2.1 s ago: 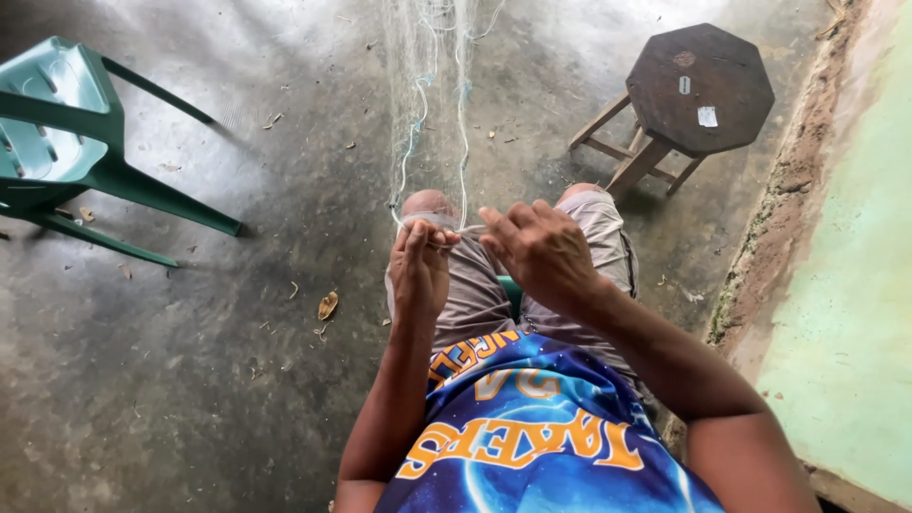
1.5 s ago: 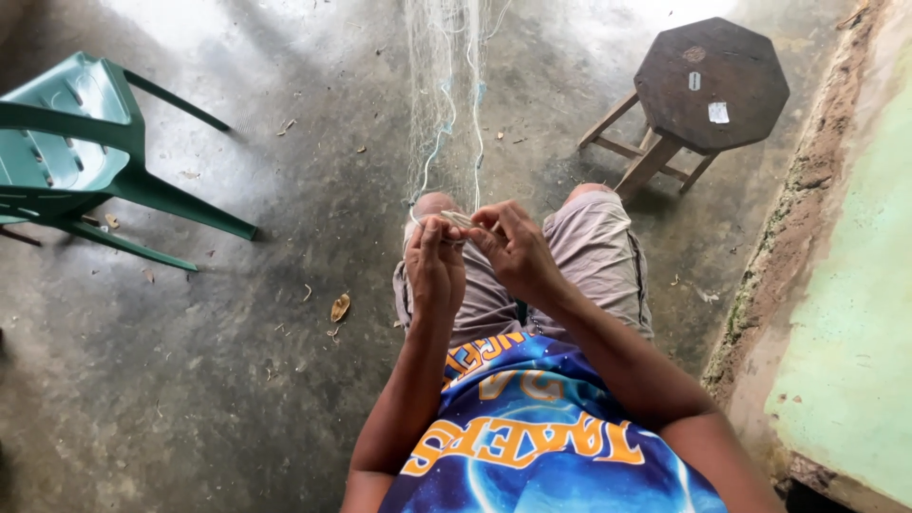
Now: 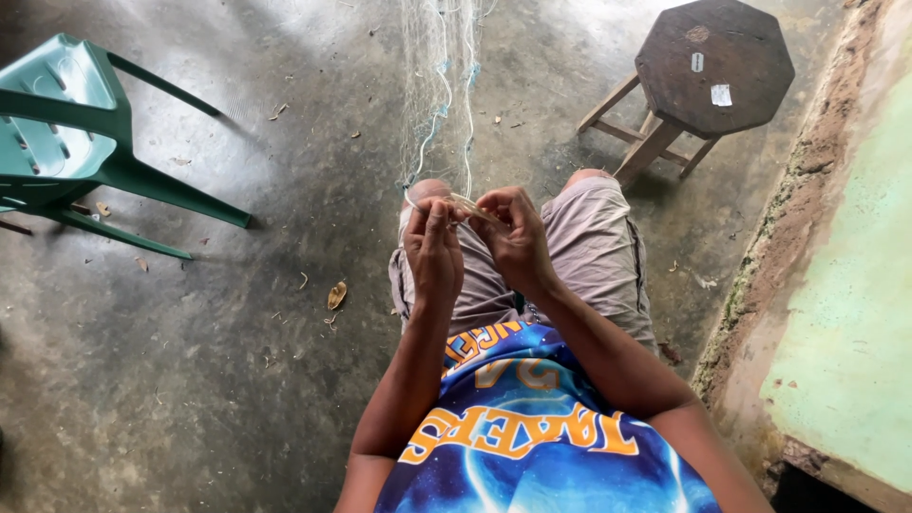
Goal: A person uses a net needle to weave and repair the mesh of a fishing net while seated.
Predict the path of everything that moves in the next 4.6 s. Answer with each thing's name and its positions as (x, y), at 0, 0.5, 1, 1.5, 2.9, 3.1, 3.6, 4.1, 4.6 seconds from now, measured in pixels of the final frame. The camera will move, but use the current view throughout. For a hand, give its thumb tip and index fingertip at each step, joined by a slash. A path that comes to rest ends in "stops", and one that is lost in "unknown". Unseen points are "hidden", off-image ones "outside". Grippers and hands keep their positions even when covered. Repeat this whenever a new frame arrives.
pale net needle: (476, 212) (473, 206) (464, 180) (470, 205) (455, 192) (454, 197) (553, 150) (513, 202) (499, 277)
fishing net with white rope edge: (439, 103) (440, 101) (436, 95) (430, 107) (427, 85) (431, 89) (441, 107) (441, 113) (444, 121)
left hand: (437, 205)/(447, 204) (450, 204)/(457, 205) (458, 203)/(460, 204) (428, 193)/(439, 198) (438, 198)/(443, 197) (440, 199)/(445, 200) (440, 199)/(446, 198) (452, 213)/(447, 203) (458, 216)/(448, 210)
right hand: (470, 216)/(480, 205) (470, 213)/(482, 202) (456, 187)/(456, 176) (488, 206)/(468, 196) (451, 199)/(464, 172) (429, 191)/(427, 179) (569, 142)/(557, 136) (488, 215)/(481, 213) (476, 288)/(469, 282)

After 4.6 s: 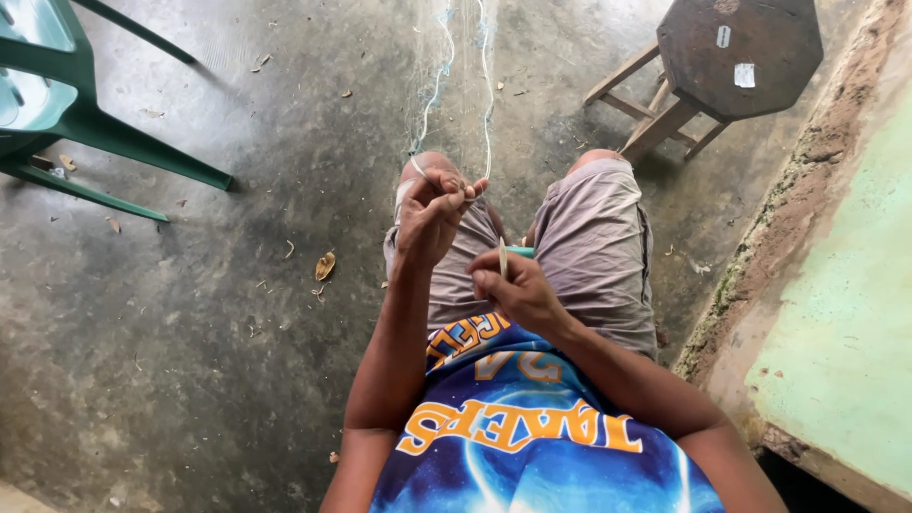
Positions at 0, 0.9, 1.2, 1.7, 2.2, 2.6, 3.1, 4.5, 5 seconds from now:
pale net needle: (503, 264) (478, 340) (470, 343) (478, 326) (466, 310) (467, 294) (493, 284) (500, 197) (463, 169)
fishing net with white rope edge: (452, 88) (446, 108) (456, 106) (457, 87) (421, 53) (394, 33) (400, 21) (397, 70) (412, 64)
left hand: (462, 196)/(452, 189) (454, 222)/(459, 222) (480, 220)/(477, 225) (453, 195)/(461, 203) (438, 185)/(421, 179) (405, 184)/(392, 194) (404, 189)/(388, 226) (446, 241)/(437, 245) (463, 228)/(453, 231)
right hand: (477, 274)/(471, 267) (461, 344)/(453, 342) (458, 351)/(447, 348) (458, 331)/(449, 335) (435, 315)/(424, 317) (435, 307)/(426, 310) (455, 306)/(443, 307) (505, 213)/(488, 198) (467, 176)/(490, 155)

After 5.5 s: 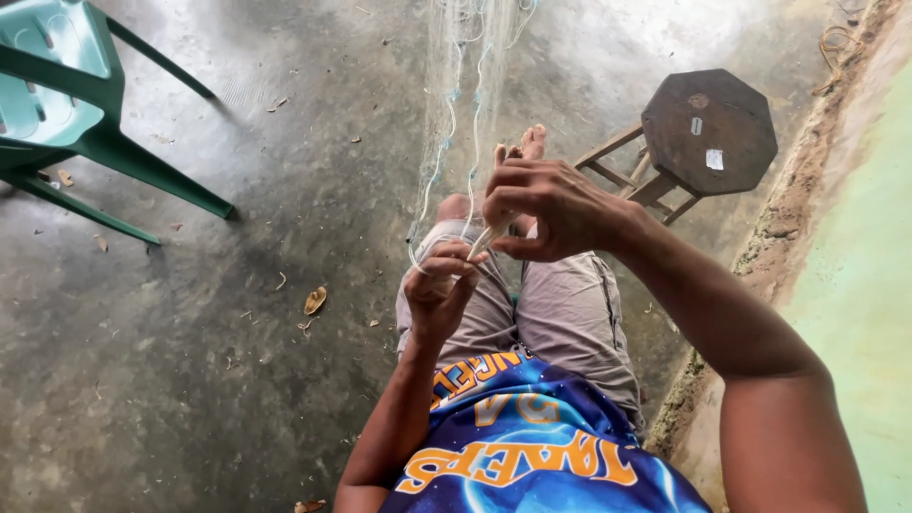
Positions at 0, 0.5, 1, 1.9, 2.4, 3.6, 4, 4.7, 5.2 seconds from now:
pale net needle: (483, 239) (525, 238) (575, 271) (502, 256) (498, 249) (586, 270) (648, 314) (575, 280) (504, 368)
fishing net with white rope edge: (456, 125) (465, 117) (451, 132) (463, 151) (474, 152) (474, 136) (473, 135) (465, 143) (466, 155)
left hand: (482, 269)/(473, 269) (479, 258)/(468, 250) (467, 265)/(451, 262) (469, 278)/(477, 275) (471, 282)/(480, 280) (476, 253)/(483, 256) (464, 241)/(474, 241) (480, 261)/(475, 257) (480, 272)/(461, 267)
right hand: (489, 251)/(504, 225) (514, 250)/(491, 229) (566, 285)/(561, 283) (502, 268)/(505, 235) (496, 259)/(509, 238) (600, 294)/(538, 267) (629, 310)/(616, 280) (541, 293)/(532, 295) (477, 368)/(466, 368)

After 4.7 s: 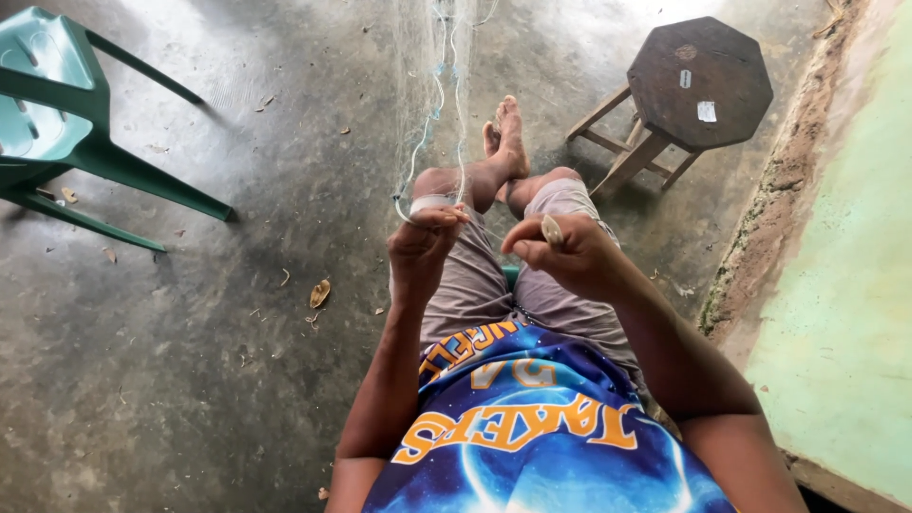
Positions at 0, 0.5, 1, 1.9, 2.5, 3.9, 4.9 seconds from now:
pale net needle: (553, 232) (491, 329) (468, 349) (459, 372) (558, 208) (487, 217) (440, 377)
fishing net with white rope edge: (432, 105) (438, 120) (437, 138) (428, 134) (416, 135) (407, 142) (425, 131)
left hand: (460, 225)/(454, 222) (465, 239)/(445, 235) (444, 269)/(424, 256) (431, 277)/(414, 262) (437, 283)/(416, 283) (455, 270)/(437, 275) (436, 267)/(421, 256)
right hand: (520, 249)/(511, 253) (464, 330)/(454, 331) (448, 348)/(438, 351) (437, 365)/(426, 368) (507, 238)/(492, 238) (447, 243)/(452, 250) (433, 370)/(437, 364)

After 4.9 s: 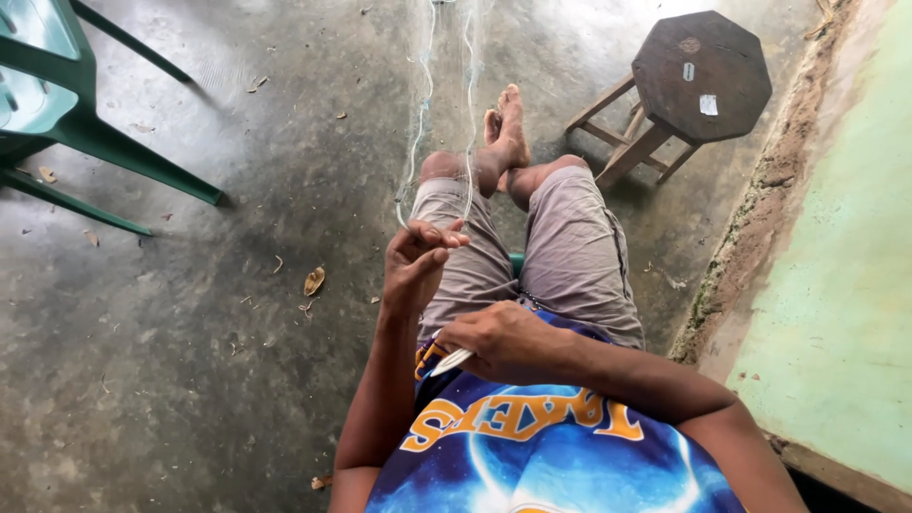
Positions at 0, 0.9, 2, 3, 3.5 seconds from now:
pale net needle: (453, 361) (465, 325) (479, 199) (474, 189) hidden
fishing net with white rope edge: (440, 111) (424, 93) (460, 93) (457, 95) (450, 99)
left hand: (448, 252)/(432, 240) (432, 215)/(434, 219) (455, 194)/(465, 202) (459, 202)/(465, 207) (457, 187)/(464, 195)
right hand: (447, 354)/(450, 348) (465, 313)/(461, 291) (483, 204)/(487, 205) (467, 192)/(481, 175) (558, 196)/(537, 183)

